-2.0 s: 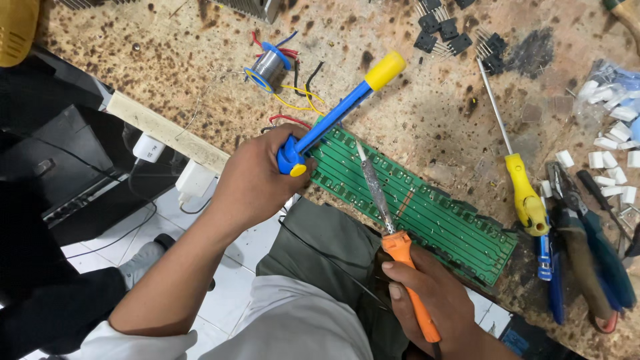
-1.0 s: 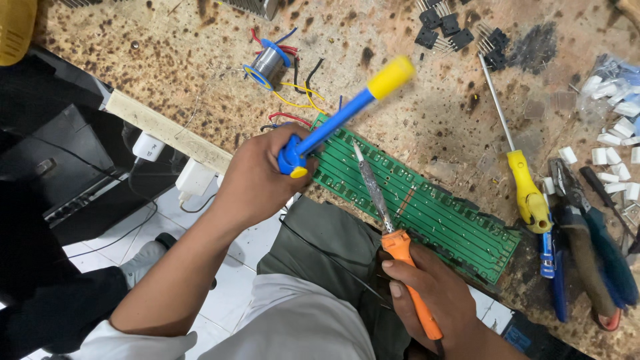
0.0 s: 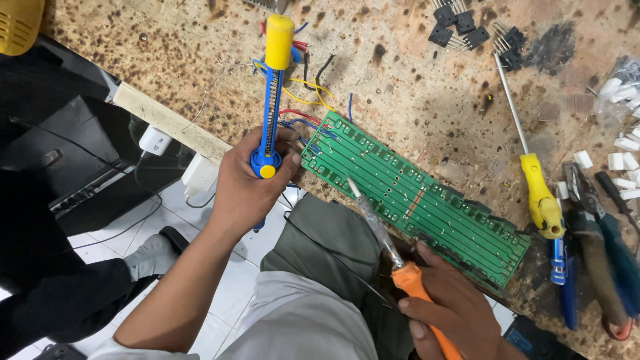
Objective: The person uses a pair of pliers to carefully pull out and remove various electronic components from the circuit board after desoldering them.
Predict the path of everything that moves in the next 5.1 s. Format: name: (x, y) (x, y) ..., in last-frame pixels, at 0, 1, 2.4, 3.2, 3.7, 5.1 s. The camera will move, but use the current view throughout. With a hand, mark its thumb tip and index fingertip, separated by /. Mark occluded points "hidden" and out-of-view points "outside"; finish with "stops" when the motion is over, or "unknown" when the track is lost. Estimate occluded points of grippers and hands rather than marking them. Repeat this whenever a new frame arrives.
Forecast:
orange-handled soldering iron: (408, 278) (410, 263) (405, 260) (397, 260) (393, 260) (392, 260)
right hand: (422, 321)/(404, 304) (417, 305)/(406, 285) (413, 298)/(398, 282) (406, 296)/(391, 283) (406, 299)/(384, 280) (395, 295)/(384, 281)

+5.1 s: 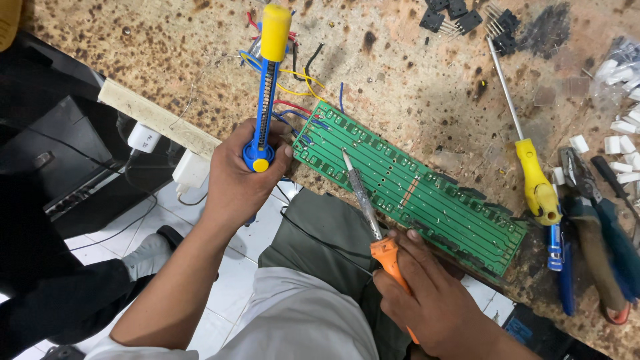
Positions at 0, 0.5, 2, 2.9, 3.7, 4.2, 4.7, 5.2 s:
blue and yellow desoldering pump: (259, 149) (260, 149) (260, 150) (260, 151) (260, 151) (261, 151) (104, 145) (242, 67)
orange-handled soldering iron: (385, 251) (388, 253) (393, 253) (468, 237) (400, 249) (411, 243) stops
left hand: (288, 148)/(287, 133) (290, 148)/(288, 135) (287, 149)/(288, 135) (287, 150)/(286, 135) (288, 148)/(287, 135) (290, 147)/(289, 134) (50, 155)/(94, 104) (212, 65)/(234, 27)
right hand: (389, 286)/(378, 273) (405, 287)/(380, 279) (405, 291)/(389, 281) (458, 280)/(443, 263) (407, 289)/(394, 278) (430, 284)/(410, 275) stops

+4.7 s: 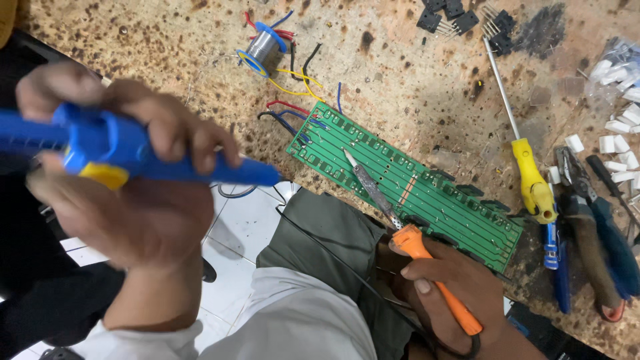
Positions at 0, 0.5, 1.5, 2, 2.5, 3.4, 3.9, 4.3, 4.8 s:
blue and yellow desoldering pump: (100, 142) (238, 64) (291, 272) (372, 335) (334, 298) (245, 200) (199, 109) (231, 89) (245, 73)
orange-handled soldering iron: (409, 240) (411, 240) (560, 251) (424, 296) (434, 275) (403, 248) stops
left hand: (46, 151)/(90, 101) (209, 62)/(230, 25) (288, 300)/(317, 242) (353, 324)/(378, 285) (333, 315)/(348, 299) (296, 201)/(276, 162) (169, 129)/(198, 64) (209, 116)/(231, 46) (222, 92)/(251, 39)
right hand: (427, 281)/(409, 272) (428, 283)/(411, 275) (526, 310)/(563, 295) outside/(427, 348) (459, 342)/(429, 303) (416, 288)/(397, 276) (423, 287)/(403, 278) stops

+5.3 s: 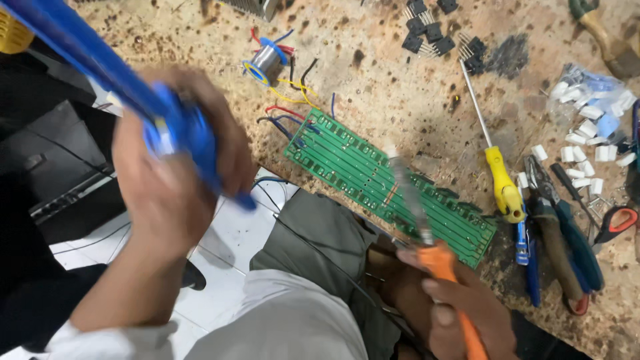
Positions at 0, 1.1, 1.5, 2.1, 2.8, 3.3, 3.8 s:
blue and yellow desoldering pump: (175, 128) (365, 330) (263, 222) (275, 170) (270, 169) (231, 102) (268, 93)
orange-handled soldering iron: (437, 260) (365, 266) (391, 263) (387, 254) stops
left hand: (166, 109)/(208, 104) (350, 342)/(353, 321) (298, 229)/(284, 216) (303, 167)/(287, 145) (303, 168)/(283, 145) (189, 122)/(229, 54) (250, 107)/(270, 66)
right hand: (444, 308)/(425, 284) (394, 331)/(359, 293) (401, 298)/(384, 280) (396, 287)/(380, 273) (402, 283)/(382, 277) stops

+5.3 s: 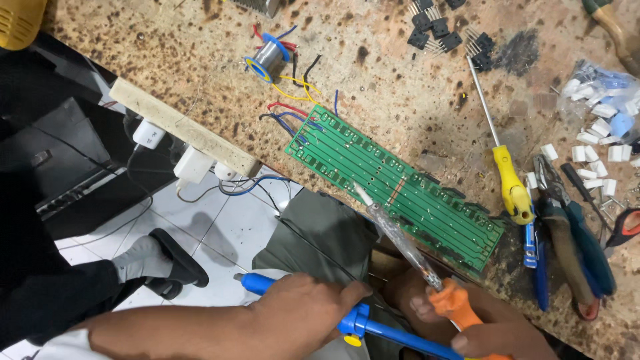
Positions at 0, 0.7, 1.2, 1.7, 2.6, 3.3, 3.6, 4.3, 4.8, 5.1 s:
blue and yellow desoldering pump: (354, 320) (382, 317) (264, 163) (279, 146) (270, 177) (271, 180) (267, 156) (263, 178) stops
orange-handled soldering iron: (449, 298) (458, 288) (524, 246) (508, 249) (438, 284) (414, 278) (445, 286) (403, 275) (400, 264) (403, 262)
long green circuit board: (395, 188) (395, 188) (395, 190) (396, 189) (396, 186) (396, 188) (405, 179) (393, 187) stops
left hand: (344, 318)/(362, 290) (368, 307)/(372, 295) (294, 162)/(284, 147) (298, 161)/(281, 160) (295, 183)/(282, 174) (297, 184)/(277, 191) (299, 158)/(276, 172) (290, 182)/(271, 189) (291, 182)/(273, 187) (294, 181)/(281, 180)
right hand: (458, 341)/(432, 315) (455, 338)/(450, 269) (455, 270)/(492, 264) (464, 273)/(480, 267) (439, 326)/(431, 307) (424, 313)/(409, 296) (453, 318)/(436, 297) (415, 312)/(398, 300) (418, 301)/(400, 289) (422, 297)/(404, 287)

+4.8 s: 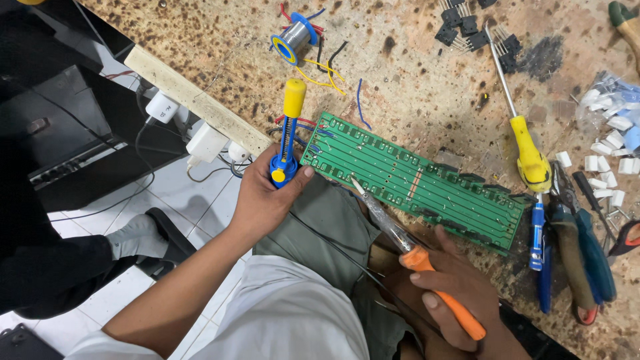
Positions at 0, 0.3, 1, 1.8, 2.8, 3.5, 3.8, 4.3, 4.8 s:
blue and yellow desoldering pump: (284, 160) (285, 160) (231, 143) (285, 123) (360, 313) (381, 309) (301, 227) (284, 179) (260, 174)
orange-handled soldering iron: (416, 259) (420, 257) (423, 257) (423, 256) (490, 289) (440, 280) (409, 262) (386, 248) (388, 246)
left hand: (310, 169)/(291, 173) (313, 168)/(300, 166) (178, 195)/(246, 103) (264, 152)/(297, 108) (349, 324)/(347, 298) (369, 317)/(383, 295) (322, 229)/(312, 219) (310, 175)/(293, 168) (296, 182)/(275, 156)
right hand: (433, 296)/(415, 283) (438, 292)/(419, 282) (442, 293)/(422, 282) (443, 291)/(422, 278) (507, 342)/(476, 309) (444, 292)/(428, 243) (428, 306)/(410, 287) (401, 281)/(382, 270) (403, 278)/(385, 275)

